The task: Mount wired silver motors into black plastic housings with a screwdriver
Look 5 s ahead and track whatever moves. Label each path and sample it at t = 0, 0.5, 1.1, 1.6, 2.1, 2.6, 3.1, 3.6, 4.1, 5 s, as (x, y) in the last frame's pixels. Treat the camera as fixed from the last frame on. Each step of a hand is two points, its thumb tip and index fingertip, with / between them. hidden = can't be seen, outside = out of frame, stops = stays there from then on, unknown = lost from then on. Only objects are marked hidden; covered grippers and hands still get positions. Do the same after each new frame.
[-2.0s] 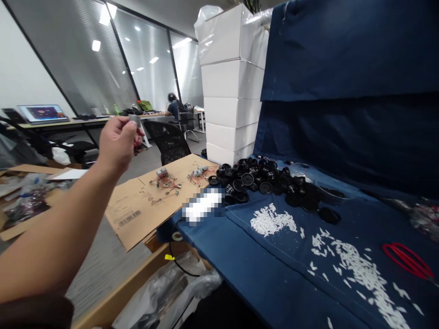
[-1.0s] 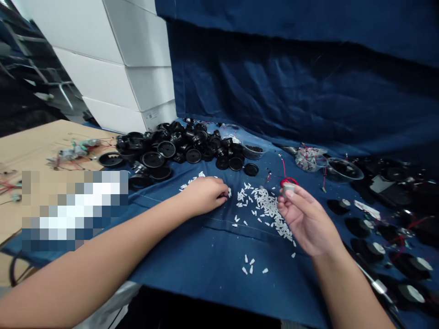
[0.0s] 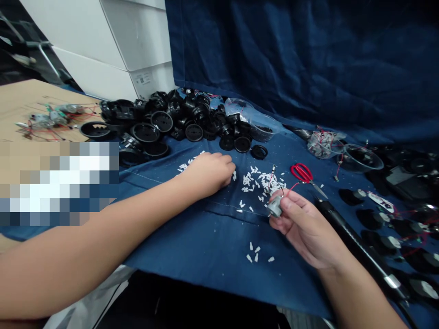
silver motor with wires: (276, 207) (244, 237) (238, 244) (237, 244) (236, 244) (230, 242) (232, 240) (232, 243) (230, 250) hidden
left hand: (230, 177)/(227, 179) (230, 250)/(227, 249) (228, 249)/(223, 259) (229, 252)/(221, 262) (213, 246)/(216, 253) (216, 265)/(227, 263) (217, 265)/(230, 256) (218, 271)/(235, 259) (227, 267)/(229, 270) (169, 154)/(166, 143)
right hand: (278, 199)/(272, 201) (237, 249)/(244, 234) (234, 255)/(235, 239) (230, 258)/(235, 245) (224, 252)/(241, 249) (222, 245)/(232, 244) (232, 244)/(236, 247) (229, 246)/(234, 247) (221, 257)/(229, 252) (227, 211)/(229, 221)

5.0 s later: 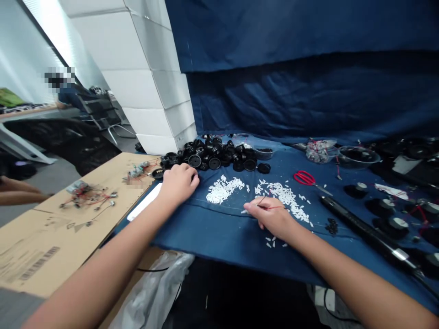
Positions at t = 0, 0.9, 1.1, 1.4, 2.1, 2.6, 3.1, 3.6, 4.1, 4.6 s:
silver motor with wires: hidden (265, 190) (261, 188) (260, 190) (256, 194) (259, 197) hidden hidden hidden hidden
black plastic housing: hidden (243, 175) (252, 183) (252, 185) (251, 187) (256, 189) (253, 196) (258, 202) (261, 191) (299, 218)
left hand: (205, 179)/(202, 173) (237, 165)/(241, 168) (247, 177)/(254, 179) (248, 178)/(255, 181) (248, 187)/(255, 182) (253, 195)/(263, 187) (272, 207)/(264, 179) (284, 222)/(275, 194) (273, 212)/(271, 178) (288, 228)/(299, 218)
right hand: (245, 206)/(249, 216) (268, 188)/(261, 184) (261, 194)/(263, 188) (260, 195)/(261, 189) (257, 198)/(257, 193) (256, 203)/(258, 195) (265, 194)/(263, 189) (256, 210)/(263, 215) (261, 207)/(257, 191) (377, 242)/(368, 231)

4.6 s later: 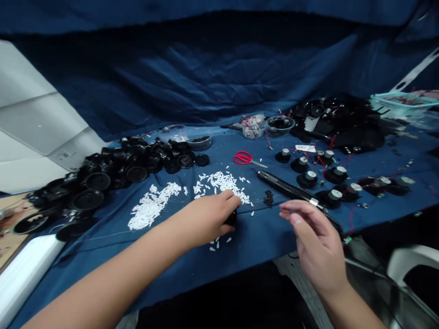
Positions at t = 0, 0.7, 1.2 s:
black electric screwdriver: (292, 191) (298, 192) (351, 211)
left hand: (228, 229)/(236, 213) (282, 194)/(292, 187) (318, 209)/(328, 202)
right hand: (294, 215)/(287, 206) (307, 216)/(298, 209) (356, 211)/(353, 201)

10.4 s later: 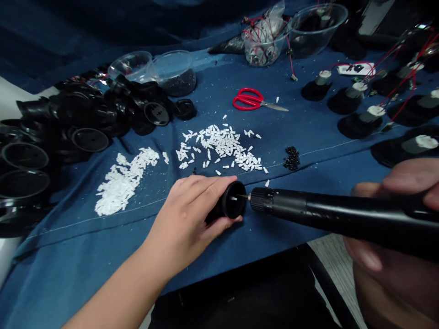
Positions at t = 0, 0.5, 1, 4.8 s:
left hand: (235, 213)/(239, 183) (235, 214)/(238, 183) (231, 210)/(235, 182) outside

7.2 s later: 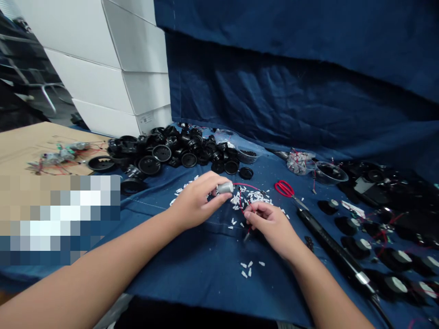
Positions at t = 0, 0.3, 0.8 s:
silver motor with wires: (225, 187) (219, 180) (208, 168)
left hand: (229, 195)/(231, 188) (225, 188)/(226, 182) (214, 173)/(215, 168)
right hand: (245, 212)/(245, 217) (245, 228)/(247, 229) (252, 215)/(249, 216)

